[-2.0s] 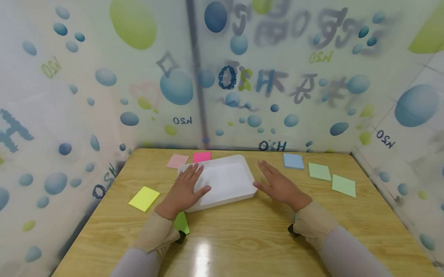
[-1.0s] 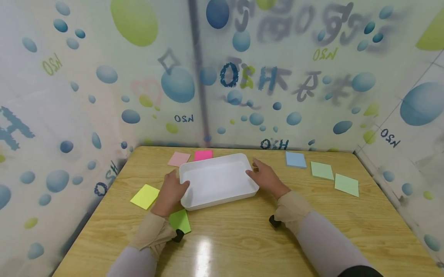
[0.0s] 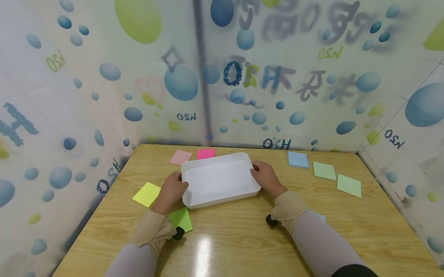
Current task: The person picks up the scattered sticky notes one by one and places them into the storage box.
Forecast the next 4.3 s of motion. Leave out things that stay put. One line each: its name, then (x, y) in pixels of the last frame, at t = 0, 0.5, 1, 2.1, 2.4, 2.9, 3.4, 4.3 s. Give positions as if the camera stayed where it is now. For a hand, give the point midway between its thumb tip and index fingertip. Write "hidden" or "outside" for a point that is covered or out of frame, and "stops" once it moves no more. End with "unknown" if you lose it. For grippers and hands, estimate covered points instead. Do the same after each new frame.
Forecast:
white plastic storage tray: (221, 180) (222, 180) (225, 180) (241, 180) (245, 179) (252, 181) stops
left hand: (180, 179) (181, 179) (184, 179) (200, 177) (205, 177) (212, 178) stops
right hand: (247, 167) (248, 167) (252, 167) (269, 168) (273, 168) (279, 171) (284, 175) (284, 178)

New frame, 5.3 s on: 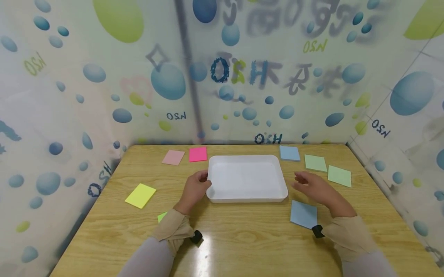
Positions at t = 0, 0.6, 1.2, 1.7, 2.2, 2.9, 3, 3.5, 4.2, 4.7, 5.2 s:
blue sticky note pad: (304, 215) (304, 215) (304, 215) (304, 215) (304, 215) (304, 216) (305, 216) (302, 213) (270, 178) (252, 167) (236, 166)
right hand: (289, 179) (292, 205) (294, 212) (295, 212) (295, 212) (299, 206) (299, 206) (299, 202) (271, 171) (253, 161) (237, 161)

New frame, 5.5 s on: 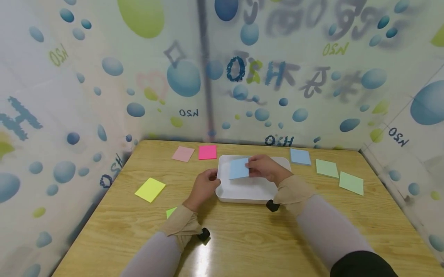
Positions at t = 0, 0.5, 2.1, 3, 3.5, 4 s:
blue sticky note pad: (239, 168) (232, 173) stops
right hand: (242, 165) (236, 168) (235, 172) (259, 150) (296, 139) (317, 149)

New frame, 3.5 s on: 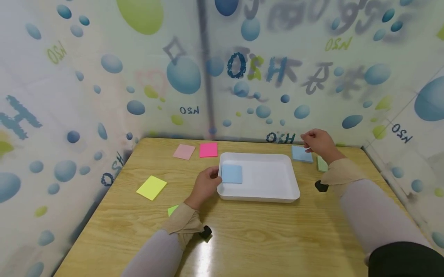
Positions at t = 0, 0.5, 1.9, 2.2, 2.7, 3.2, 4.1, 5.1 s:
pale green sticky note pad: (325, 165) (325, 165) (329, 165) (328, 165) (328, 167) (328, 168) (322, 161) (280, 152)
right hand: (298, 137) (319, 147) (319, 161) (318, 162) (320, 164) (324, 159) (318, 153) (281, 144)

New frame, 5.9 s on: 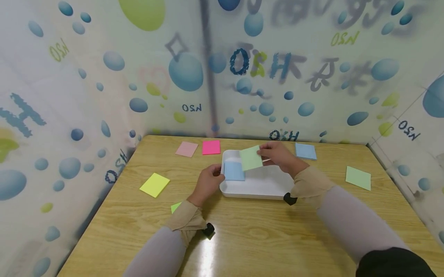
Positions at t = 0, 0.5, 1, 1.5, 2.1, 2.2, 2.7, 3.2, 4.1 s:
pale green sticky note pad: (251, 158) (241, 165) (237, 169) stops
right hand: (254, 152) (244, 160) (241, 164) (240, 167) (240, 167) (240, 167) (246, 161) (261, 149) (315, 150)

